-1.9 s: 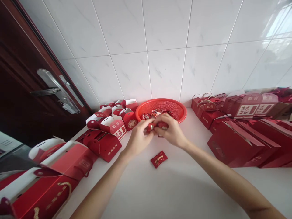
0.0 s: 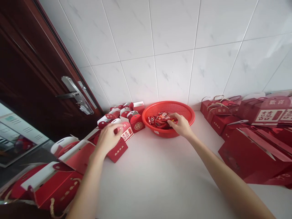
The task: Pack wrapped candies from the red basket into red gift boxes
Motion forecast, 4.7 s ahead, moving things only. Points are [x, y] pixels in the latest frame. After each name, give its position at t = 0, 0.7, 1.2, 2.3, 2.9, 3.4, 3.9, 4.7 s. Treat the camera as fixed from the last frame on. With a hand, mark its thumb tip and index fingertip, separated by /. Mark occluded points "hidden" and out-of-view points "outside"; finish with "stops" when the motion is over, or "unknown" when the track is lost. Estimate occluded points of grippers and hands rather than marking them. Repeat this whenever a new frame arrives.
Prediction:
red gift box with round gold emblem: [116, 148] [128, 161] [153, 151] [155, 155] [158, 159] [160, 159] [168, 154] [170, 159]
left hand: [123, 130]/[125, 128] [128, 145]/[130, 138] [150, 132]/[151, 126] [145, 138]/[149, 139] [149, 158]/[147, 159] [149, 159]/[142, 162] [156, 153]/[157, 145] [173, 116]/[169, 117]
right hand: [169, 120]/[168, 118] [162, 128]/[167, 132] [152, 143]/[152, 134] [164, 153]/[154, 147] [165, 164]/[157, 139] [169, 162]/[168, 144] [177, 154]/[181, 141] [174, 111]/[175, 111]

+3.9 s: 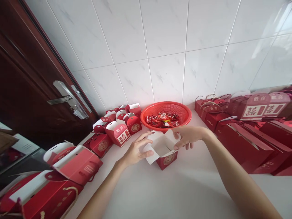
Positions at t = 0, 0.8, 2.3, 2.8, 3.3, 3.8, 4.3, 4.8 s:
red plastic basket: [166, 117] [166, 117] [161, 116] [164, 111] stops
handful of red, white and yellow wrapped candies: hidden hidden [168, 113] [171, 109] [177, 106] [177, 107] [175, 107] [169, 111]
left hand: [154, 153]/[154, 144] [168, 116]/[165, 118] [165, 125]/[164, 121] [165, 118]/[165, 115] [156, 115]/[159, 113] [162, 124]/[163, 118] [162, 118]/[162, 116] [159, 111]/[160, 111]
right hand: [174, 152]/[176, 140] [169, 111]/[170, 111] [167, 116]/[169, 115] [170, 111]/[171, 108] [175, 107]/[176, 107] [175, 107]/[176, 108] [173, 107]/[174, 109] [169, 109]/[169, 108]

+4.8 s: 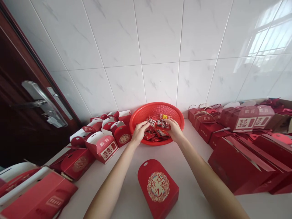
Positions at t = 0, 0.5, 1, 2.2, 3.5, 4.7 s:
left hand: [152, 122]/[153, 121] [155, 123]/[156, 124] [157, 140]/[157, 135] [148, 121]/[148, 125] [143, 130]/[148, 126] [158, 127]/[157, 122]

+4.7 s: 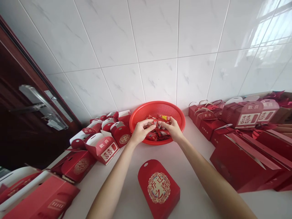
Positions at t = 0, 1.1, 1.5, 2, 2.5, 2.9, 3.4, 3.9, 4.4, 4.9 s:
red gift box with round gold emblem: [159, 187] [159, 187] [159, 187] [159, 187] [159, 187] [159, 187] [159, 187] [159, 193] [167, 178] [166, 171]
handful of red, white and yellow wrapped candies: [162, 121] [164, 119] [163, 119] [164, 120] [164, 119] [164, 119] [163, 119] [163, 119] [171, 111] [155, 137]
left hand: [157, 126]/[157, 121] [150, 128]/[151, 126] [147, 120]/[148, 120] [143, 120]/[146, 117] [143, 123]/[148, 121] [141, 124]/[145, 121] [141, 124]/[147, 124] [155, 179]/[157, 158] [160, 169]/[166, 174] [147, 166]/[146, 177]
right hand: [158, 121]/[161, 119] [159, 118]/[163, 117] [160, 118]/[163, 116] [160, 118]/[164, 117] [160, 119]/[163, 117] [160, 119]/[163, 117] [160, 118]/[163, 118] [160, 118]/[162, 116] [167, 110]/[167, 109] [153, 139]/[150, 136]

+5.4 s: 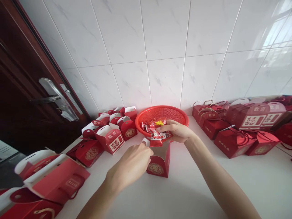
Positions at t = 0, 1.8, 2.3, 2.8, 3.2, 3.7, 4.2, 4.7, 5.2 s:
red gift box with round gold emblem: [159, 160] [157, 160] [158, 161] [158, 159] [165, 168] [164, 167] stops
handful of red, white and yellow wrapped candies: [158, 133] [157, 152] [156, 154] [157, 153] hidden hidden hidden hidden hidden
right hand: [156, 131]/[155, 129] [161, 147]/[158, 145] [163, 153]/[163, 160] [163, 154]/[151, 148] [174, 166]/[169, 161] [171, 162]/[162, 150] [165, 166]/[163, 150] [172, 161]/[170, 155] [171, 160]/[169, 163]

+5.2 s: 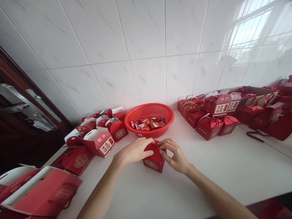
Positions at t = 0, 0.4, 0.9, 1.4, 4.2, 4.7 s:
red gift box with round gold emblem: [155, 157] [155, 157] [166, 152] [177, 150] hidden hidden
red gable box with white double-happiness label: [100, 143] [100, 143] [100, 143] [100, 143] [102, 144] [107, 143]
left hand: [152, 152]/[154, 147] [153, 152]/[155, 145] [167, 147]/[162, 146] [173, 158]/[174, 143] [93, 153]/[92, 146] [102, 145]/[104, 143]
right hand: [161, 150]/[159, 153] [161, 150]/[158, 150] [167, 147]/[165, 144] [172, 158]/[173, 144] unknown

